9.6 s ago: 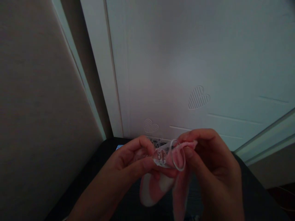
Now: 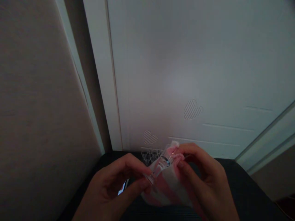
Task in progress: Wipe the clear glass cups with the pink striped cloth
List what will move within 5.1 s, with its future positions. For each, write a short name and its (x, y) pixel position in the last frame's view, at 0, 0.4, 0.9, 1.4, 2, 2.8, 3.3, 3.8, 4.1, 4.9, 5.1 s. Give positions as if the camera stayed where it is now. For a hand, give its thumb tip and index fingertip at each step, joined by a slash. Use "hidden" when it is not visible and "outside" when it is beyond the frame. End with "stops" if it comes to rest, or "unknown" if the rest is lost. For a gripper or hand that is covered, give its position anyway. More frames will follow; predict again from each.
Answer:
small clear stemmed glass: (161, 164) (159, 167) (158, 163) (157, 159) (158, 155) (159, 154) (155, 155) (153, 158) (154, 162) (155, 162) (154, 160)
pink and white striped cloth: (170, 183) (169, 183) (169, 180) (172, 182) (169, 182) (171, 180) (166, 187) (166, 185) (168, 186) (174, 175) (174, 171)
left hand: (153, 177)/(149, 180) (153, 178)/(146, 183) (150, 172)/(144, 173) (153, 175)/(144, 164) (145, 160)/(144, 150) (148, 164)/(147, 155) (150, 164)/(150, 156) (141, 163)/(149, 161) (141, 167)/(148, 179) (143, 164)/(149, 172) (142, 165)/(149, 170)
right hand: (178, 161)/(173, 158) (177, 160)/(172, 158) (177, 161)/(173, 162) (177, 161)/(173, 162) (175, 160)/(172, 160) (177, 163)/(173, 158) (176, 165)/(172, 160) (176, 165)/(171, 161) (179, 162)/(175, 158) (187, 156)/(188, 144) (187, 157)/(181, 146)

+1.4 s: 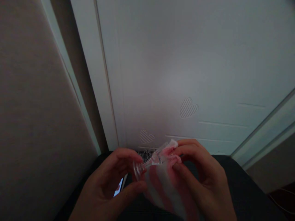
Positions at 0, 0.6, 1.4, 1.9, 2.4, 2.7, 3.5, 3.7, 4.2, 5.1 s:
small clear stemmed glass: (153, 160) (155, 155) (156, 155) (151, 156) (149, 159) (150, 163) (152, 163) (150, 161) (150, 160) (152, 169)
pink and white striped cloth: (170, 184) (166, 184) (168, 181) (163, 190) (162, 188) (165, 188) (171, 177) (171, 172) (166, 174) (157, 183)
left hand: (149, 177)/(140, 166) (141, 162)/(140, 150) (144, 165)/(143, 156) (146, 165)/(146, 157) (136, 164)/(144, 162) (136, 169)/(144, 181) (138, 166)/(145, 173) (138, 167)/(145, 171) (139, 166)/(145, 170) (140, 172)/(148, 172)
right hand: (174, 161)/(170, 163) (172, 160)/(169, 161) (174, 163)/(170, 159) (173, 166)/(169, 161) (173, 165)/(168, 162) (177, 162)/(172, 159) (185, 156)/(185, 144) (184, 156)/(178, 145) (180, 161)/(169, 165) (163, 167)/(157, 161)

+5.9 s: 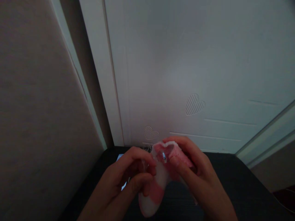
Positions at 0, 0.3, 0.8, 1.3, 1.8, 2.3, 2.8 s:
small clear stemmed glass: (161, 158) (164, 160) (162, 160) (158, 154) (159, 155) (165, 160) (169, 165)
pink and white striped cloth: (164, 172) (169, 166) (166, 154) (167, 155) (164, 153) (171, 167) (171, 172)
left hand: (152, 170)/(155, 173) (161, 178)/(161, 180) (158, 175)/(158, 178) (150, 170)/(149, 173) (152, 170)/(150, 174) (159, 175)/(159, 184) (162, 181)/(162, 189)
right hand: (168, 157)/(164, 146) (171, 156)/(170, 146) (174, 151)/(171, 149) (185, 156)/(184, 164) (188, 147)/(181, 137) (183, 145)/(169, 141) (183, 144)/(186, 131)

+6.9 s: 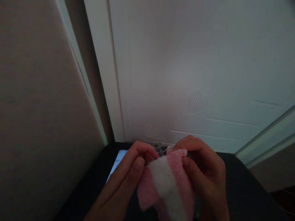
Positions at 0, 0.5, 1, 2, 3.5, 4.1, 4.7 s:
pink and white striped cloth: (167, 183) (163, 191) (171, 185) (167, 167) (169, 179) (166, 178) (176, 170)
right hand: (178, 156)/(178, 159) (173, 161)/(172, 173) (173, 151)/(171, 158) (160, 152)/(163, 162) (154, 172)/(153, 167) (146, 175)/(149, 165) (165, 159)/(166, 155)

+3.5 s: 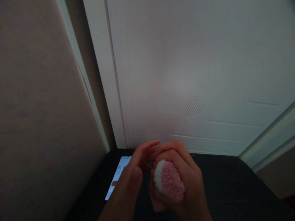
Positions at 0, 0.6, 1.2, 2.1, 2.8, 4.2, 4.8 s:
small clear stemmed glass: hidden hidden (152, 165) (143, 165) hidden (136, 164) hidden
pink and white striped cloth: (167, 181) (164, 179) (173, 172) (167, 169) (165, 175) (162, 171) (161, 176)
right hand: (153, 175)/(153, 170) (145, 177)/(149, 167) (163, 161)/(164, 158) (153, 168)/(165, 169) (156, 168)/(159, 167) (148, 168)/(156, 174) (153, 180)/(154, 180)

